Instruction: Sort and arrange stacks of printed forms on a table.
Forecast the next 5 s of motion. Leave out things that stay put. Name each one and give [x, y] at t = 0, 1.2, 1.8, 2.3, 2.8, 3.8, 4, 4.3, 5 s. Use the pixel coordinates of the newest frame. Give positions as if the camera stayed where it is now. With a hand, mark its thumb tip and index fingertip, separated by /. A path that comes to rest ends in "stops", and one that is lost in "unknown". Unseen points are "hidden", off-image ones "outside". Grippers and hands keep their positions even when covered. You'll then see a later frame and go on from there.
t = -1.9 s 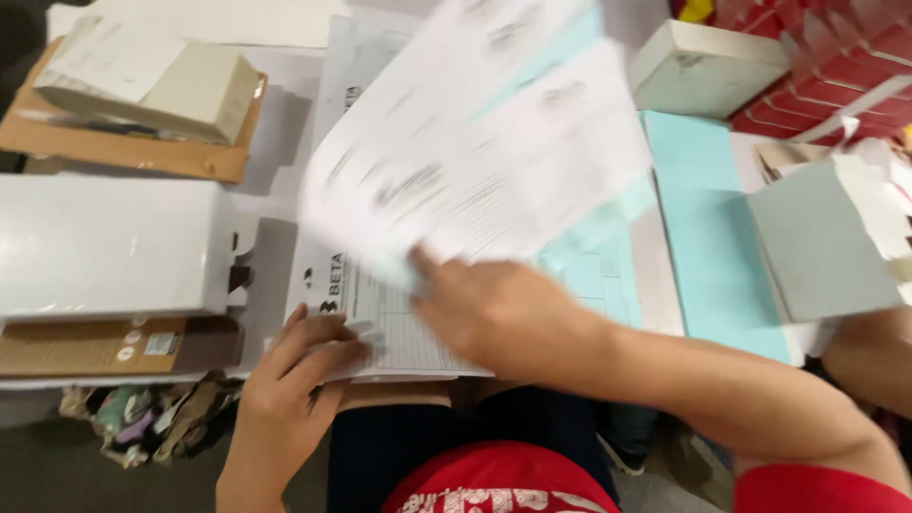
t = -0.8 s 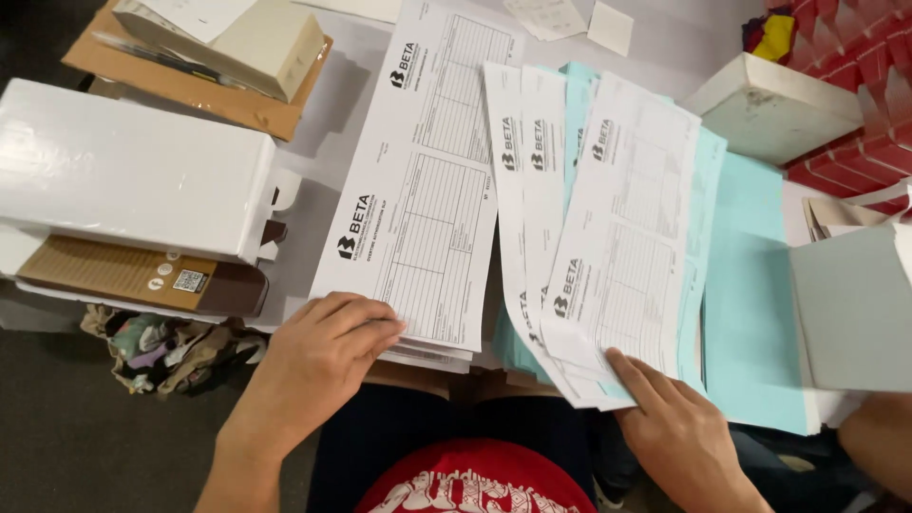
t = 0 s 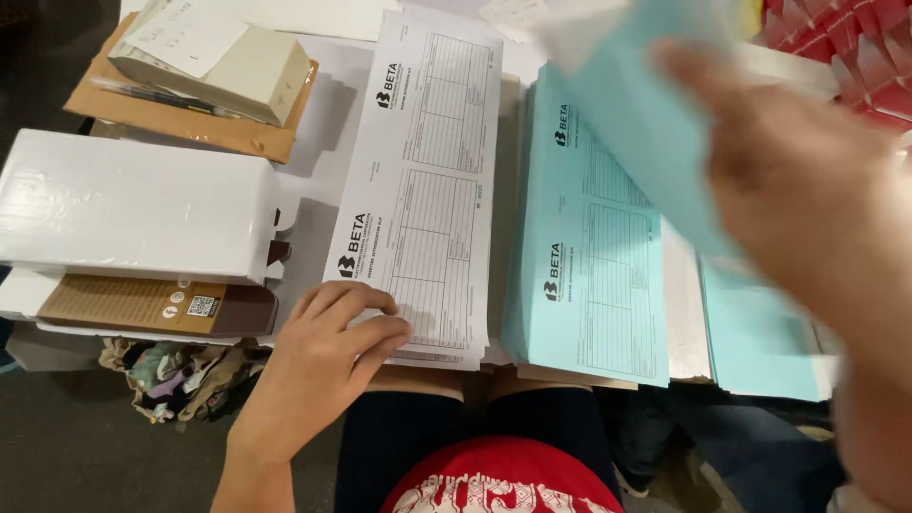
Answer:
bunch of white and blue forms: [656, 128] [553, 230] [659, 139] [546, 159] [660, 38] [583, 234] [597, 222] [599, 233] [603, 215]
left hand: [399, 341]/[398, 328] [395, 357]/[398, 345] [408, 350]/[405, 336] [391, 369]/[401, 351] [422, 310]/[429, 295] [393, 357]/[398, 338] [396, 349]/[402, 332] [408, 323]/[410, 307] [396, 351]/[403, 332]
right hand: [689, 160]/[644, 85] [642, 407]/[639, 392] [725, 201]/[722, 158] [598, 252]/[563, 194] [628, 50]/[634, 33] [613, 403]/[628, 389] [633, 393]/[631, 381] [621, 375]/[633, 371] [613, 335]/[627, 307]

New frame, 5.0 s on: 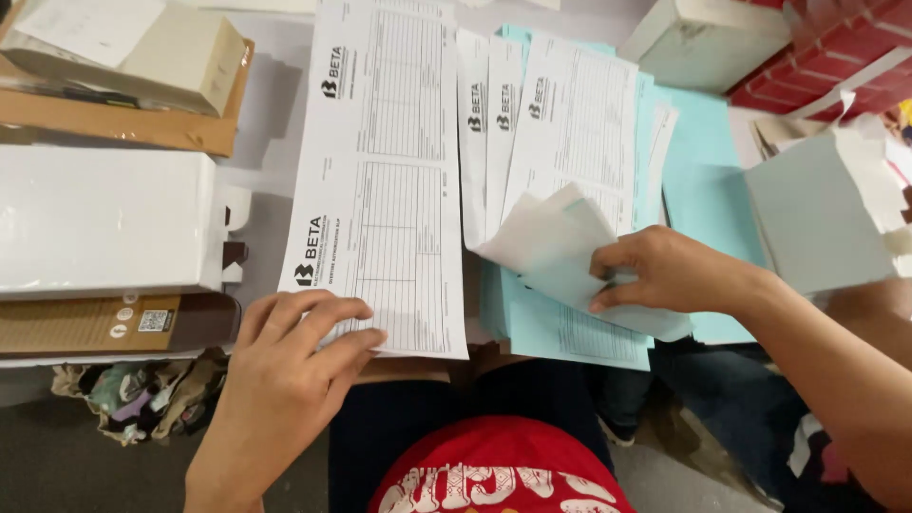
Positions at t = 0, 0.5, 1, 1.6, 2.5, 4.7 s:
bunch of white and blue forms: [570, 192] [701, 101] [384, 165] [555, 217] [444, 55] [567, 93]
left hand: [367, 363]/[372, 341] [373, 354]/[380, 339] [369, 345]/[366, 323] [371, 357]/[375, 336] [358, 349]/[364, 336] [274, 55]/[228, 2]
right hand: [590, 316]/[601, 285] [734, 75]/outside [422, 333]/[418, 309] [607, 390]/[611, 375] [513, 231]/[466, 198] unknown

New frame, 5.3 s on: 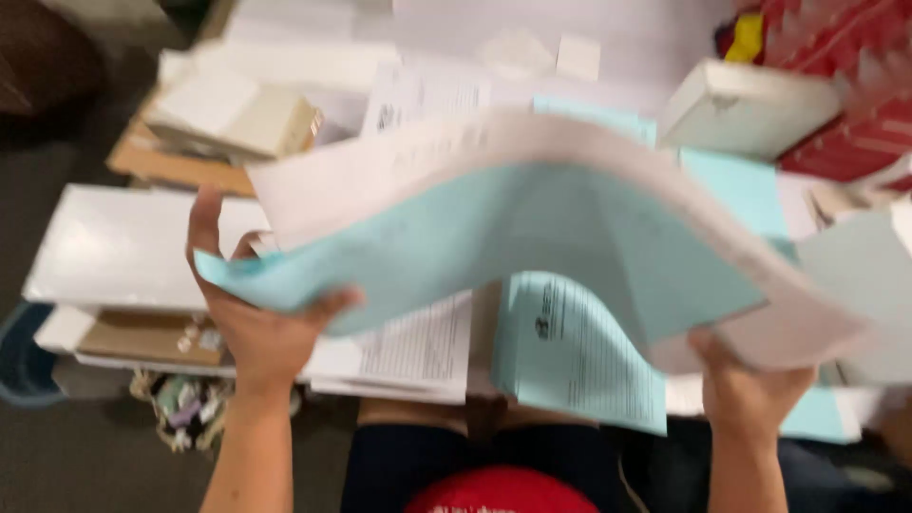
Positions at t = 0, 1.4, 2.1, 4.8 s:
bunch of white and blue forms: [534, 207] [528, 237] [548, 260] [740, 302]
left hand: [367, 305]/[234, 199] [362, 298]/[321, 216] [368, 298]/[348, 261] unknown
right hand: [693, 335]/[733, 317] [709, 327]/[761, 276] [682, 313]/[715, 295] [817, 389]/[833, 380]

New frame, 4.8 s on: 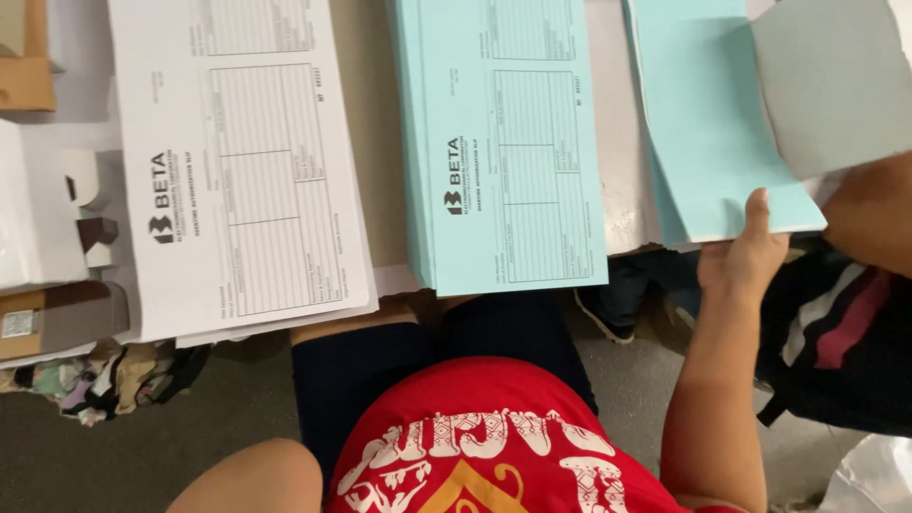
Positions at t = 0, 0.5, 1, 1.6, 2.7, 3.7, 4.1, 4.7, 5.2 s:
bunch of white and blue forms: hidden hidden hidden hidden [428, 111] outside outside [533, 109] [566, 14]
right hand: [764, 194]/[779, 181] [770, 230]/[848, 230] [545, 235]/[566, 178] [321, 343]/[301, 258] [509, 330]/[512, 291] [438, 158]/[304, 92] [379, 179]/[351, 155] [582, 321]/[582, 303] [647, 47]/outside

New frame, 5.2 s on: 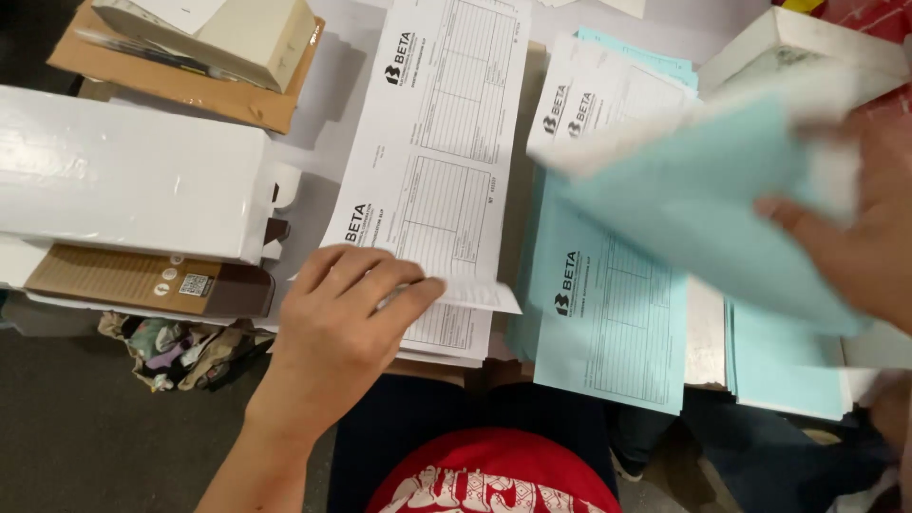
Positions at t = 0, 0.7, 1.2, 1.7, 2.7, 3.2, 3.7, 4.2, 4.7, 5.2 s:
bunch of white and blue forms: [677, 178] [582, 104] [634, 222] [642, 224] [591, 227] [600, 219] [530, 125] [580, 186] [645, 219] [643, 220]
left hand: [413, 305]/[425, 292] [432, 352]/[421, 316] [394, 357]/[409, 338] [394, 340]/[408, 322] [392, 350]/[406, 324] [393, 343]/[398, 331] [398, 334]/[414, 318] [408, 364]/[419, 321] [401, 354]/[404, 338] [405, 347]/[403, 329]
right hand: [738, 215]/[759, 171] [636, 182]/[652, 116] [623, 407]/[642, 398] [678, 312]/[705, 303] [619, 414]/[636, 396] [632, 377]/[636, 357] [529, 293]/[483, 230] [665, 304]/[673, 273] [632, 383]/[627, 365] [683, 320]/[694, 303]

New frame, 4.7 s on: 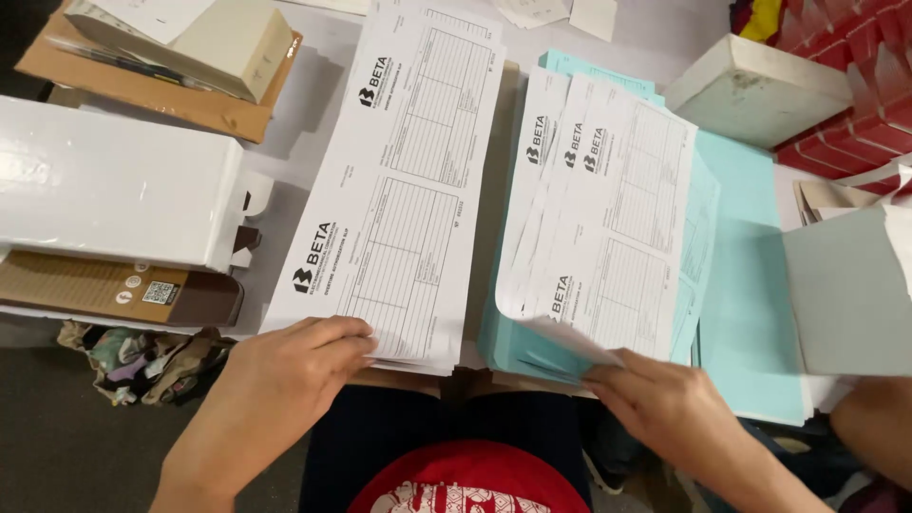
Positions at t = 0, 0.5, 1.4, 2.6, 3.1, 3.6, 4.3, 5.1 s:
bunch of white and blue forms: [613, 228] [613, 228] [603, 114] [649, 178] [429, 173] [517, 230] [598, 226] [451, 187]
left hand: [365, 369]/[369, 352] [369, 361]/[368, 342] [364, 389]/[379, 352] [352, 357]/[375, 329] [375, 349]/[390, 324] [356, 371]/[380, 342] [362, 356]/[363, 344] [402, 349]/[414, 338]
right hand: [600, 392]/[596, 373] [651, 327]/[662, 310] [672, 215]/[658, 167] [731, 235]/[732, 221] [438, 366]/[448, 314] [600, 407]/[621, 398] [609, 362]/[620, 363] [458, 363]/[453, 319]

